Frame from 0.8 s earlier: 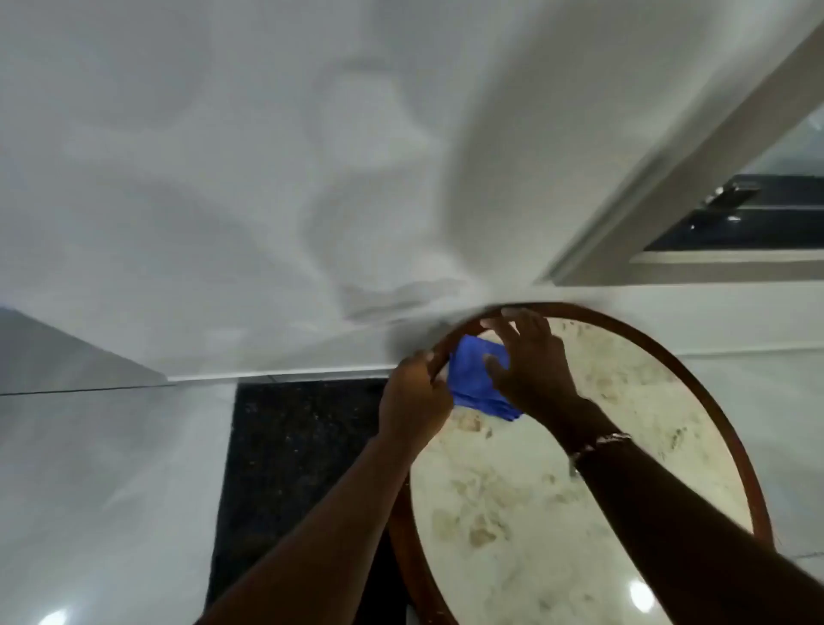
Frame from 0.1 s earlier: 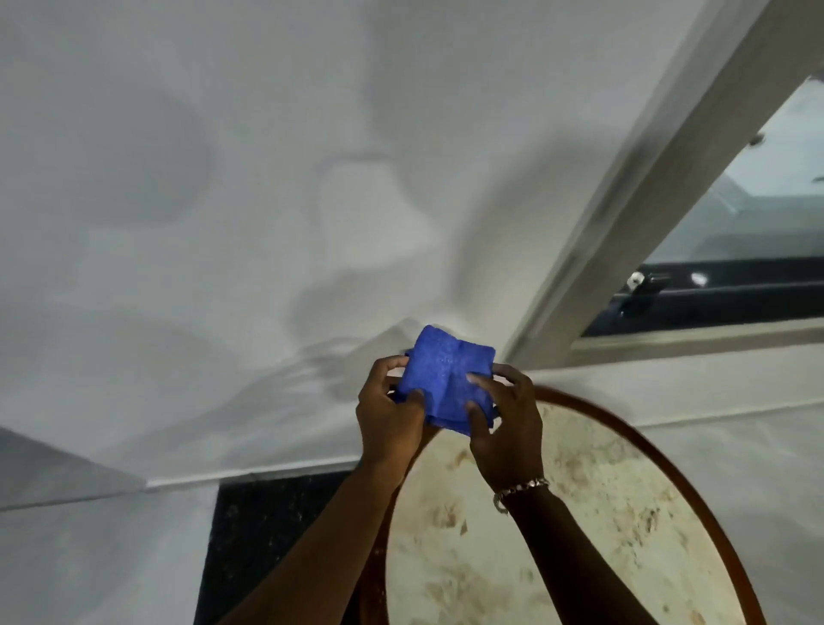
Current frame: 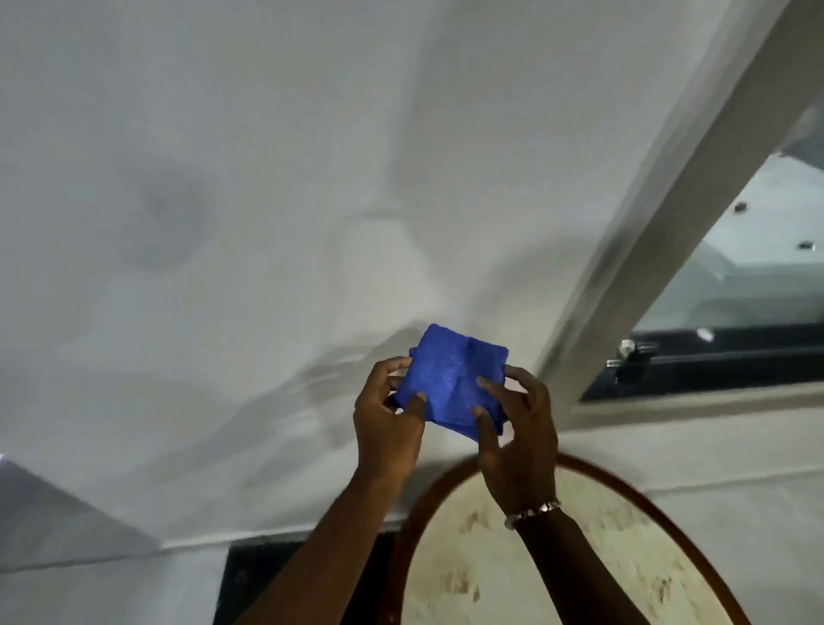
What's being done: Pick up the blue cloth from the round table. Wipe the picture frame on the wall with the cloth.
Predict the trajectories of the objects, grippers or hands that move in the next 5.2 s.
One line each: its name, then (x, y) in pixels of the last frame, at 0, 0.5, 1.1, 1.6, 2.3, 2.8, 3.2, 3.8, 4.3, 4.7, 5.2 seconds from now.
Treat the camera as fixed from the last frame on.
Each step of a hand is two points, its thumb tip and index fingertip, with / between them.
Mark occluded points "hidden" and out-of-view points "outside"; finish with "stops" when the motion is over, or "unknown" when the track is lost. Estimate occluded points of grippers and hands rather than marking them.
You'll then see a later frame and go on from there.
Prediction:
folded blue cloth: (455, 380) outside hidden outside hidden hidden hidden hidden hidden outside hidden
left hand: (420, 398)/(418, 364) outside unknown
right hand: (483, 404)/(485, 380) outside unknown

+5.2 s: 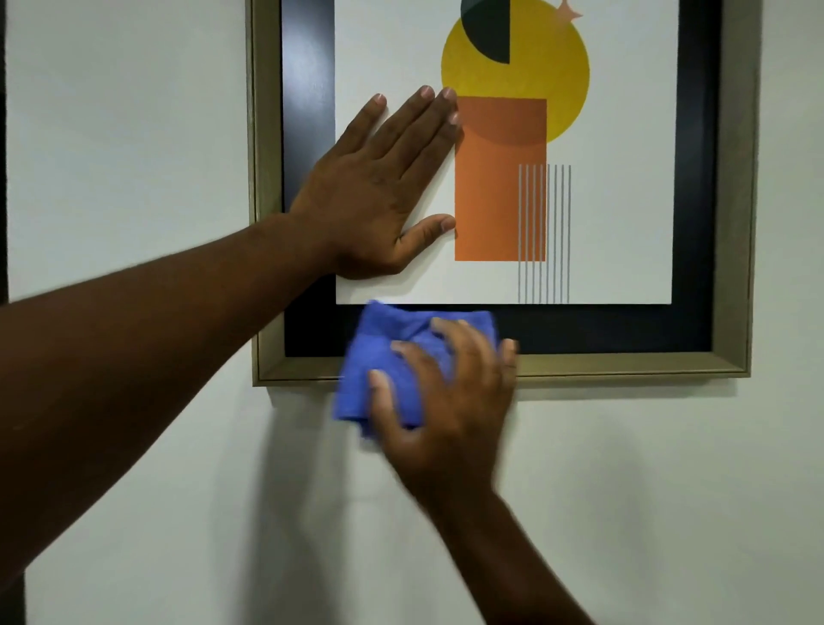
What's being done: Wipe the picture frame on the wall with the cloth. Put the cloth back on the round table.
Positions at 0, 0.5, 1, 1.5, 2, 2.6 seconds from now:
folded blue cloth: (415, 366) (369, 347) (620, 354) (648, 346) (776, 525) outside
left hand: (451, 212)/(449, 108) (450, 211)/(451, 107) (447, 213)/(427, 117) (614, 352)/(565, 339) (732, 553)/(724, 515) outside
right hand: (390, 369)/(410, 349) (336, 351)/(363, 319) (601, 362)/(607, 335) (656, 362)/(691, 315) (805, 538)/outside outside

